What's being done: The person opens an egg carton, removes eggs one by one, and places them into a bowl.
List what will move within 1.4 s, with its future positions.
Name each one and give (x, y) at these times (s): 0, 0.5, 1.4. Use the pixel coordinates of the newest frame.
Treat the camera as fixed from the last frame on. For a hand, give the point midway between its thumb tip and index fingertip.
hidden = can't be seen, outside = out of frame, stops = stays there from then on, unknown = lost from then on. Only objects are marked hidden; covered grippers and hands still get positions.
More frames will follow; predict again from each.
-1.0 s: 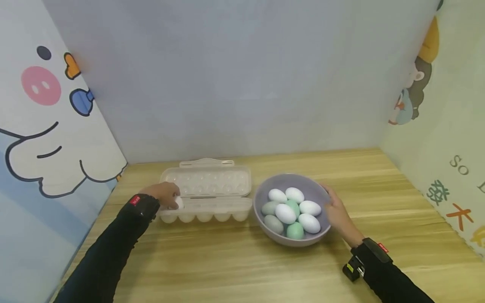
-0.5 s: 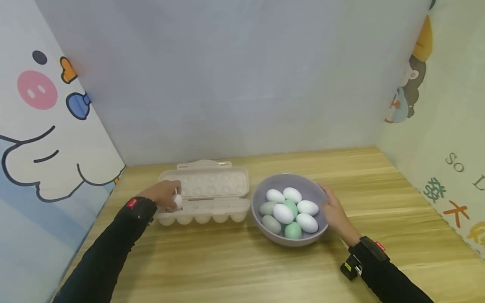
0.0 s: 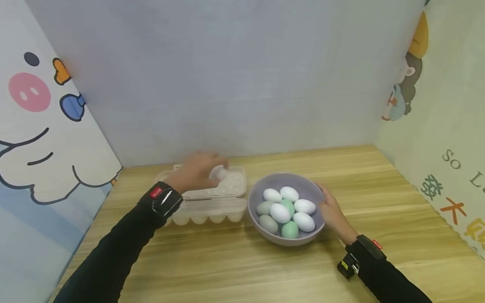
white egg: (217, 173) (286, 192) (283, 193)
left hand: (221, 174) (284, 191) (261, 178)

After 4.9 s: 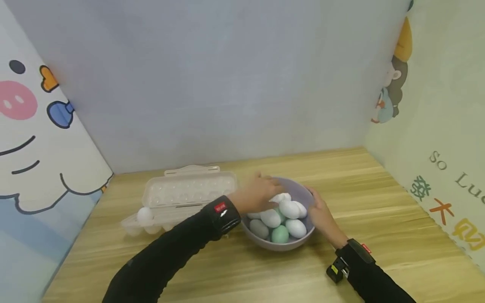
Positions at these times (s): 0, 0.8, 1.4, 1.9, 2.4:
white egg: (145, 215) (146, 211) (146, 208) (222, 190) (257, 201)
left hand: (275, 196) (153, 204) (151, 206) (220, 188) (257, 197)

